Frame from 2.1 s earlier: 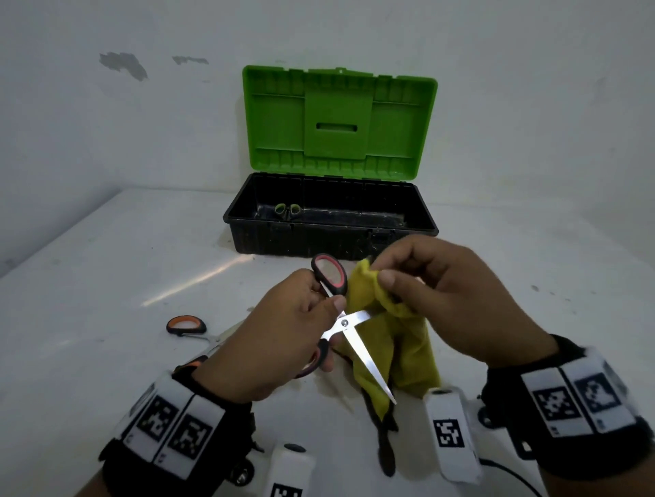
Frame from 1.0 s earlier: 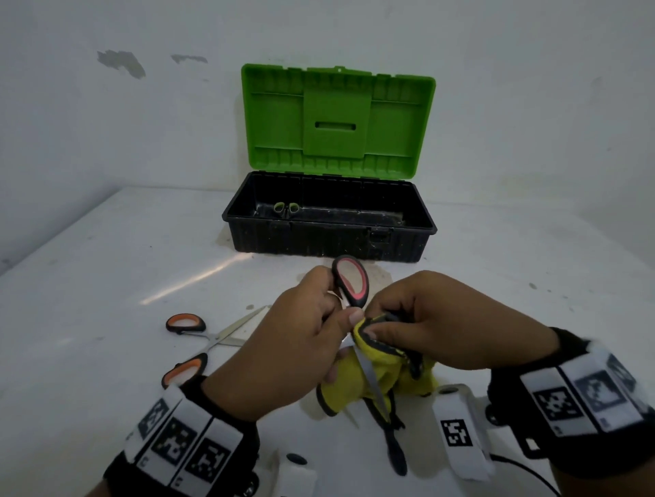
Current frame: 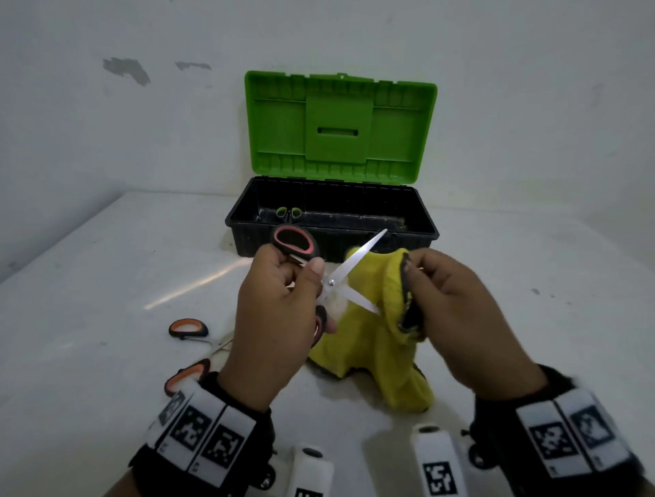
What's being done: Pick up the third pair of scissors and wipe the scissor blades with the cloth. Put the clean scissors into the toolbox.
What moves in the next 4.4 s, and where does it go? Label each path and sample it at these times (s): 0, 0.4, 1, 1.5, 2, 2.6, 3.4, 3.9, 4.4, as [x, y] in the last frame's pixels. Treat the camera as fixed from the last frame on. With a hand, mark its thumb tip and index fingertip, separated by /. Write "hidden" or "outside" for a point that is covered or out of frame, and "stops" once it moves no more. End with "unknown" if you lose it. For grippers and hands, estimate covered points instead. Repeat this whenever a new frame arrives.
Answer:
pink and black handled scissors: [331, 284] [333, 281] [327, 288] [299, 275] [312, 250] [351, 260] [332, 225] [322, 195] [308, 223]
yellow cloth: [377, 328] [365, 353] [364, 358] [380, 351] [396, 354] [416, 332] stops
left hand: [314, 256]/[309, 261] [323, 259]/[314, 266] [317, 269]/[315, 273] [276, 251]/[278, 258] [287, 236]/[285, 237] [297, 258]/[305, 256] [289, 236]/[277, 226] [277, 220]/[251, 212] [274, 220]/[248, 201]
right hand: [404, 263]/[394, 288] [344, 295]/[357, 292] [339, 301]/[351, 298] [382, 308]/[394, 307] [384, 311]/[383, 290] [368, 280]/[360, 302] [340, 244]/[332, 261] [329, 197]/[327, 204] [315, 230]/[319, 234]

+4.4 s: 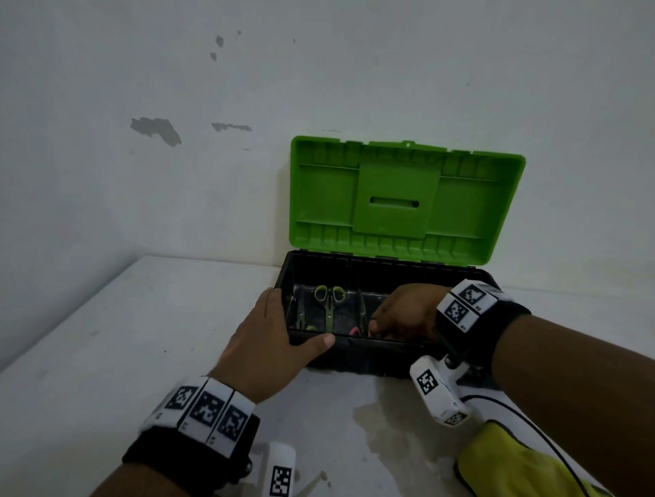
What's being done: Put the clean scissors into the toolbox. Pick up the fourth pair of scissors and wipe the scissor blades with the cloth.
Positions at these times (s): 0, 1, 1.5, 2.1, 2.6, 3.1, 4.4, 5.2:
yellow cloth: [517, 466] [517, 466] [517, 466] [517, 466] outside outside outside outside
left hand: [328, 335]/[287, 290] [309, 382]/[258, 334] outside/[212, 458] outside outside outside outside outside
right hand: [372, 332]/[374, 333] [415, 394]/[417, 401] outside outside outside outside outside outside

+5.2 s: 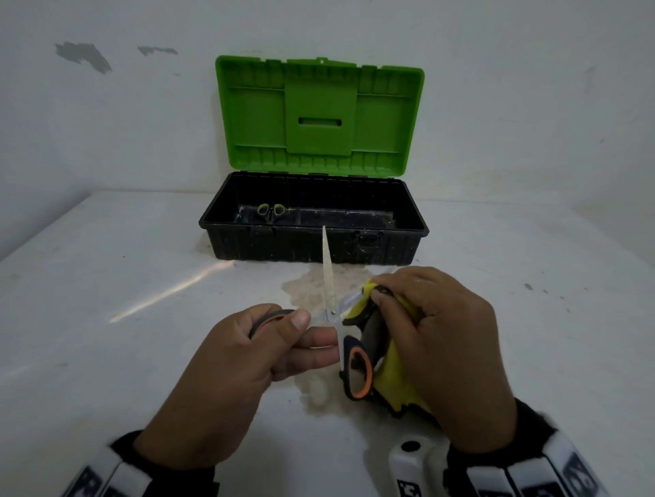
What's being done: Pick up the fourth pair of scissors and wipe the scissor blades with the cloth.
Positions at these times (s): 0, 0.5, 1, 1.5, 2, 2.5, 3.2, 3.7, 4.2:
yellow cloth: [389, 359] [385, 366] [376, 380] [386, 367] [375, 376] [391, 364] [399, 365] [385, 385] [429, 368]
left hand: [303, 319]/[314, 329] [295, 325]/[307, 338] [306, 325]/[317, 336] [312, 320]/[314, 337] [312, 317]/[313, 329] [305, 320]/[306, 335] [305, 323]/[315, 333] [299, 322]/[305, 336] [294, 318]/[300, 329]
right hand: [384, 296]/[376, 283] [381, 304]/[375, 289] [360, 313]/[355, 304] [375, 297]/[371, 290] [360, 304]/[356, 299] [380, 291]/[376, 287] [384, 302]/[376, 285] [366, 315]/[356, 298] [425, 287]/[420, 288]

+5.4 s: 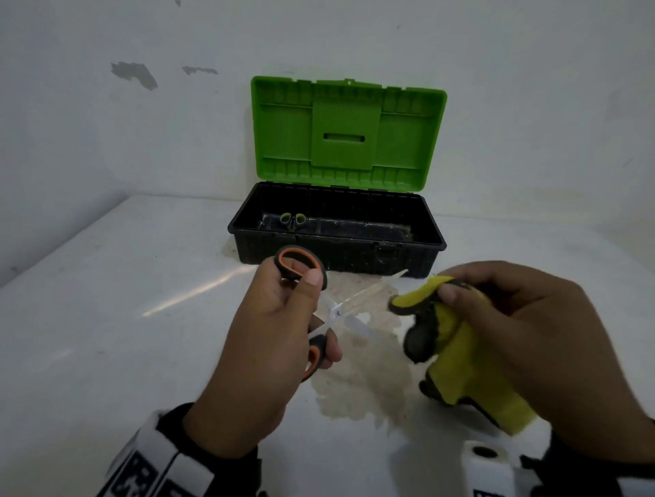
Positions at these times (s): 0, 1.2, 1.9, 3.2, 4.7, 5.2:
orange and black handled scissors: [336, 313] [339, 326] [341, 329] [342, 326] [335, 298] [336, 311]
yellow cloth: [461, 354] [381, 371] [436, 360] [395, 386] [424, 383] [406, 359]
left hand: [312, 267]/[323, 275] [320, 279]/[326, 290] [323, 281]/[332, 292] [337, 272]/[342, 282] [321, 247]/[323, 260] [325, 265]/[326, 272]
right hand: [441, 296]/[438, 292] [364, 320]/[362, 311] [430, 289]/[426, 288] [376, 321]/[361, 311] [425, 310]/[419, 304] [406, 288]/[415, 281]

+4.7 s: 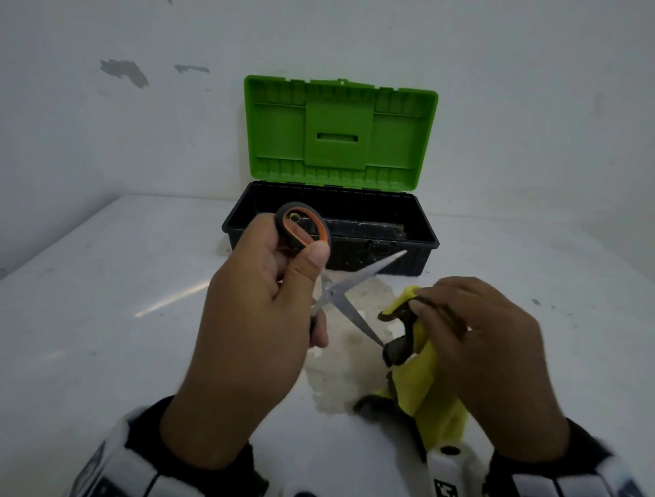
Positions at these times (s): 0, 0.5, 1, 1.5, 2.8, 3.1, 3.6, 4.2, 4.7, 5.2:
orange and black handled scissors: [333, 293] [333, 307] [330, 312] [335, 312] [345, 301] [350, 307] [331, 300] [324, 300] [332, 293] [341, 293]
yellow cloth: [420, 377] [402, 353] [362, 370] [396, 358] [362, 357] [385, 349] [354, 366] [355, 381] [406, 367] [398, 381]
left hand: [319, 243]/[320, 256] [322, 262]/[323, 269] [318, 265]/[324, 271] [318, 268]/[325, 278] [342, 268]/[336, 278] [350, 284]/[342, 289] [325, 271]/[318, 278] [322, 266]/[315, 272] [322, 295]/[339, 293] [336, 295]/[321, 281]
right hand: [420, 305]/[414, 300] [401, 284]/[410, 277] [351, 313]/[342, 290] [392, 288]/[385, 275] [363, 289]/[368, 297] [390, 266]/[390, 274] [346, 309]/[342, 286] [345, 317]/[330, 305] [411, 281]/[402, 282] [368, 307]/[380, 300]

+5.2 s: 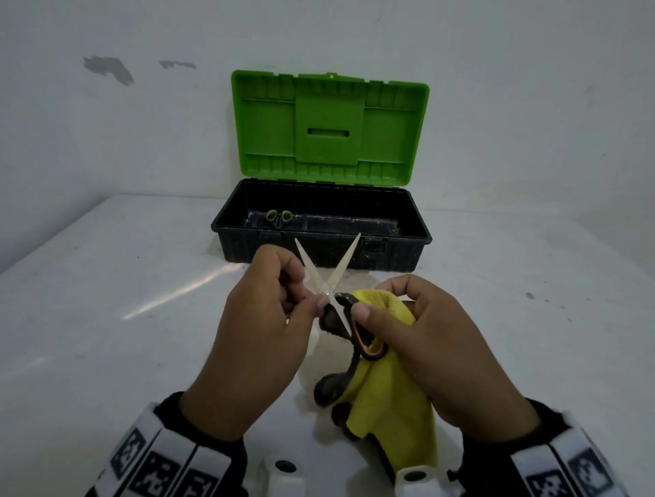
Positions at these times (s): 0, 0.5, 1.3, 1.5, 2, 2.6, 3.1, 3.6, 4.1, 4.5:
orange and black handled scissors: [329, 292] [319, 295] [322, 307] [323, 305] [320, 314] [322, 312] [324, 313] [322, 310] [316, 314] [318, 314]
yellow cloth: [387, 381] [379, 389] [379, 382] [369, 384] [363, 398] [368, 401] [373, 374] [375, 394] [375, 398] [371, 408]
left hand: [324, 294]/[307, 280] [314, 306]/[318, 318] [339, 316]/[317, 329] [341, 321]/[323, 329] [343, 324]/[313, 333] [344, 324]/[310, 335] [348, 328]/[311, 342] [343, 320]/[309, 336] [339, 326]/[295, 338] [344, 326]/[297, 340]
right hand: [355, 306]/[369, 298] [350, 317]/[368, 306] [367, 307]/[387, 307] [348, 306]/[362, 302] [339, 323]/[335, 298] [340, 314]/[340, 299] [369, 280]/[366, 273] [346, 309]/[343, 292] [354, 325]/[346, 313] [347, 320]/[339, 309]

